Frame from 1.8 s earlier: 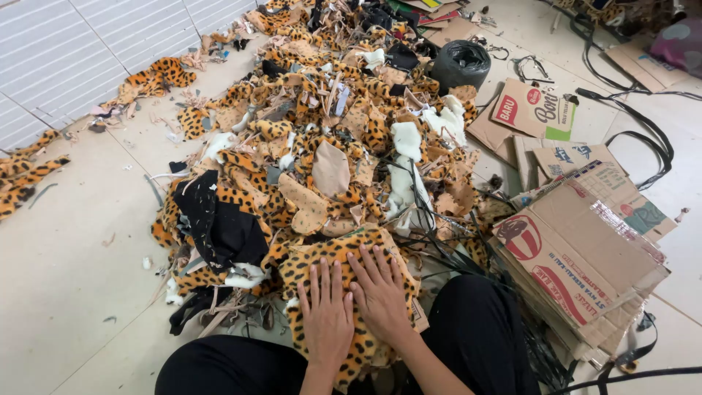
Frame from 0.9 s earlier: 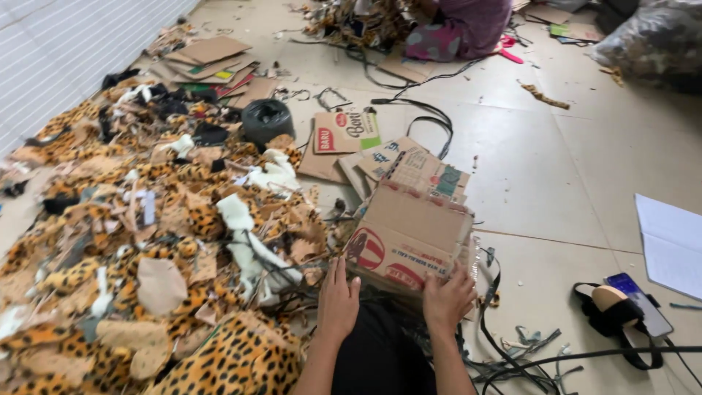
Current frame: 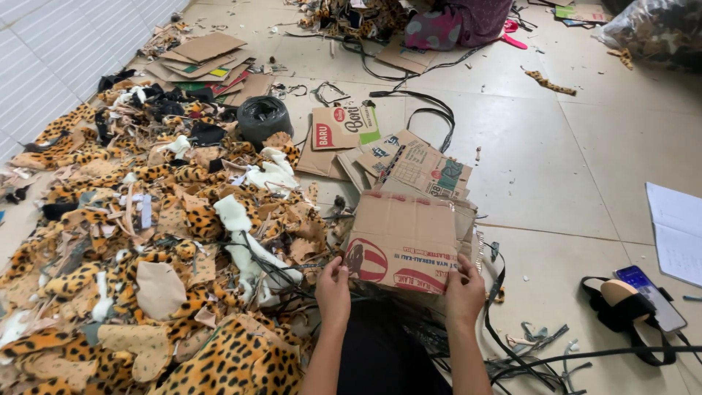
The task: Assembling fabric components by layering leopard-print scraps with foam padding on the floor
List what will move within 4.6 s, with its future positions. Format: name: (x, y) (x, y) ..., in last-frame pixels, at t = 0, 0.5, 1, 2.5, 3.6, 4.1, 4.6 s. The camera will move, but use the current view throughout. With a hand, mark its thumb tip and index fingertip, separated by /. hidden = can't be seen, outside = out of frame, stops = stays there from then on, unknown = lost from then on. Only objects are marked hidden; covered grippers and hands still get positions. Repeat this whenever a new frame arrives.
cardboard sheet with red print: (403, 241) (225, 373) outside outside stops
curved leopard-print scrap: (137, 346) (137, 346) (137, 346) (107, 359) outside outside outside
left hand: (343, 264)/(342, 258) outside outside outside/(175, 384) outside outside outside
right hand: (455, 272)/(459, 256) (318, 324)/(310, 310) (305, 377)/(295, 364) (160, 353)/(149, 341) (191, 379)/(184, 365) (186, 369)/(182, 357) (169, 336)/(160, 334)

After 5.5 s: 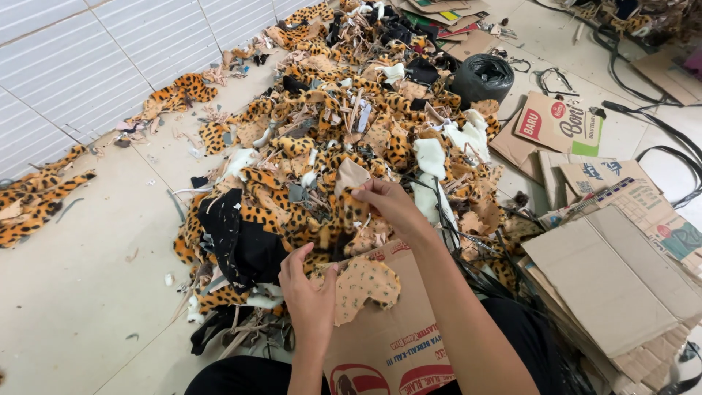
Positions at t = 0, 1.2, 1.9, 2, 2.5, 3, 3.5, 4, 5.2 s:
curved leopard-print scrap: (360, 285) (375, 285) (335, 321) (335, 321) (335, 321) (347, 304) (342, 293) (348, 282) (348, 282)
leopard-print fabric strip: hidden hidden (371, 295) (358, 324) (360, 339) (357, 339) (357, 339) (357, 340) (355, 333)
plain beige fabric piece: (352, 176) (352, 192) stops
left hand: (334, 266)/(315, 247) (357, 265)/(336, 243) (345, 304)/(358, 287) (346, 329)/(330, 306) (325, 343)/(319, 335) (312, 297)/(307, 303) (314, 317)/(301, 320) (318, 331)/(315, 335) (333, 310)/(309, 295)
right hand: (352, 192)/(359, 200) (391, 188)/(396, 186) (385, 294)/(382, 281) (376, 318)/(373, 311) (387, 319)/(387, 311) (388, 276)/(387, 263) (388, 292)/(389, 284) (398, 304)/(402, 304) (361, 247)/(360, 240)

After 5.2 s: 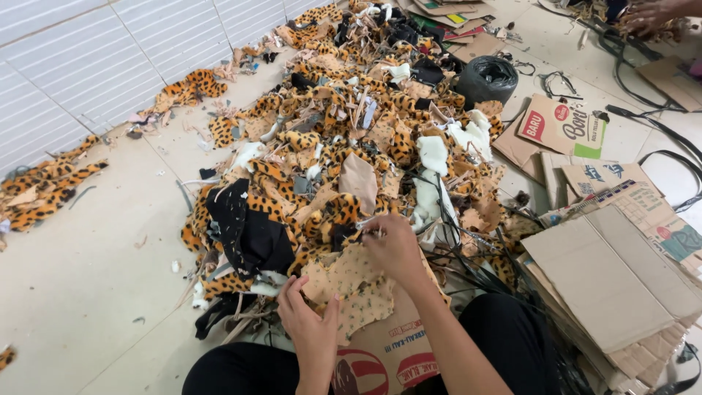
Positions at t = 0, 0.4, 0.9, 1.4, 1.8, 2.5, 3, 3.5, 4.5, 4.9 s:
large leopard-print scrap: hidden hidden (392, 145) (399, 270) (387, 335) (416, 336) (414, 329) (413, 316) (407, 283) (408, 286)
left hand: (335, 296)/(312, 281) (335, 260)/(313, 248) (348, 243)/(328, 232) (352, 279)/(362, 257) (360, 354)/(348, 337) (390, 369)/(379, 339) (381, 284)/(379, 274) (379, 278)/(375, 277) (372, 282)/(370, 279) (365, 289)/(358, 263)
right hand: (364, 236)/(363, 230) (388, 188)/(397, 196) (399, 144)/(398, 149) (420, 238)/(403, 236) (413, 311)/(405, 297) (444, 313)/(433, 306) (441, 294)/(438, 303) (442, 278)/(436, 285) (418, 247)/(415, 240) (423, 252)/(432, 241)

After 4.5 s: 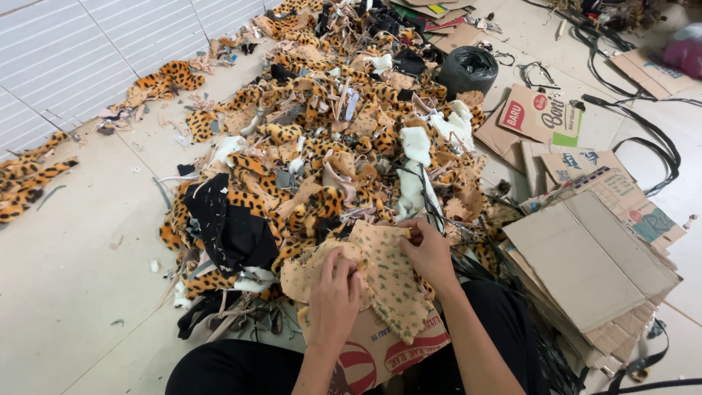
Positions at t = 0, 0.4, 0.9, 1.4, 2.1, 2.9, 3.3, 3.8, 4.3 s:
large leopard-print scrap: (391, 274) (392, 277) (388, 266) (389, 259) (389, 259) (387, 262) (386, 264) (385, 282) (376, 261)
left hand: (356, 274)/(354, 272) (350, 282)/(342, 256) (342, 297)/(336, 275) (300, 290)/(279, 276) (292, 290)/(270, 284) (360, 319)/(354, 302) (351, 305)/(355, 287) (359, 312)/(361, 293) (353, 304)/(347, 274)
right hand: (401, 238)/(398, 231) (407, 243)/(415, 231) (390, 324)/(382, 314) (341, 267)/(348, 265) (361, 268)/(366, 250) (376, 324)/(372, 307) (380, 321)/(367, 308) (397, 242)/(401, 227) (384, 279)/(383, 261)

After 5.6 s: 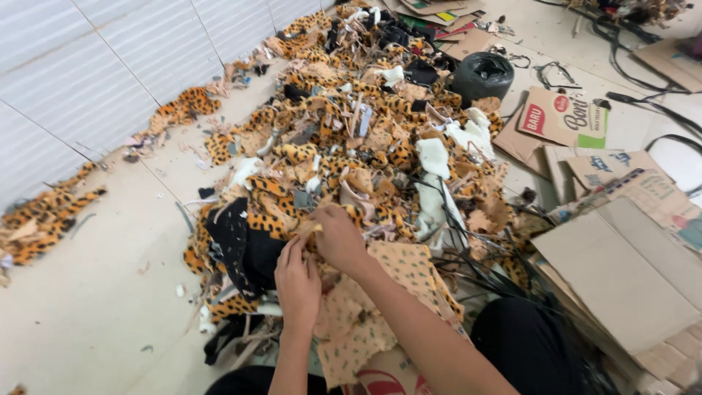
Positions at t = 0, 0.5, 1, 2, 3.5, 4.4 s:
narrow leopard-print scrap: hidden hidden hidden (376, 334) (359, 346) outside
left hand: (311, 257)/(304, 238) (292, 261)/(285, 246) (303, 243)/(296, 232) (354, 338)/(356, 322) (352, 361)/(341, 349) (323, 242)/(304, 215)
right hand: (322, 228)/(310, 217) (295, 216)/(314, 213) (319, 189)/(317, 194) (429, 322)/(419, 317) (402, 301)/(396, 292) (330, 249)/(310, 238)

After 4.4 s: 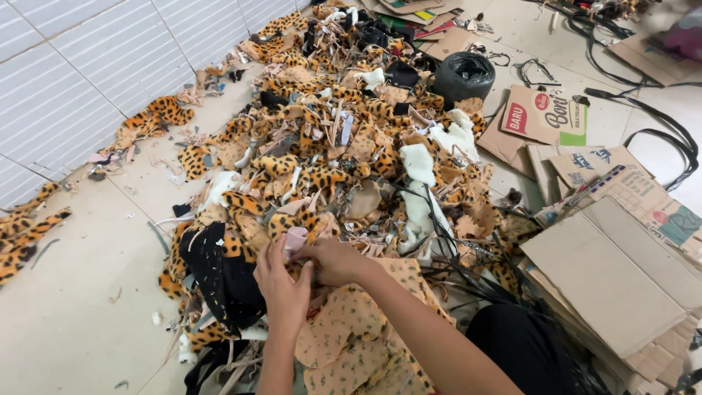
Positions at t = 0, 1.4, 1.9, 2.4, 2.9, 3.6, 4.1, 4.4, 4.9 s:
ragged leopard-print scrap: hidden (337, 288) (392, 367) (419, 379) (436, 364) (438, 361) (433, 353) (425, 356) (425, 356)
left hand: (307, 262)/(285, 235) (314, 275)/(328, 267) (368, 340)/(368, 328) (419, 385)/(386, 355) (415, 358)/(412, 327) (407, 343)/(403, 315) (401, 339)/(397, 316) (376, 325)/(357, 304) (345, 315)/(327, 298)
right hand: (314, 269)/(293, 259) (372, 300)/(359, 299) (404, 347)/(405, 331) (437, 346)/(433, 331) (454, 371)/(453, 366) (462, 374)/(473, 374) (444, 360)/(461, 343) (386, 272)/(386, 265) (354, 219)/(358, 227)

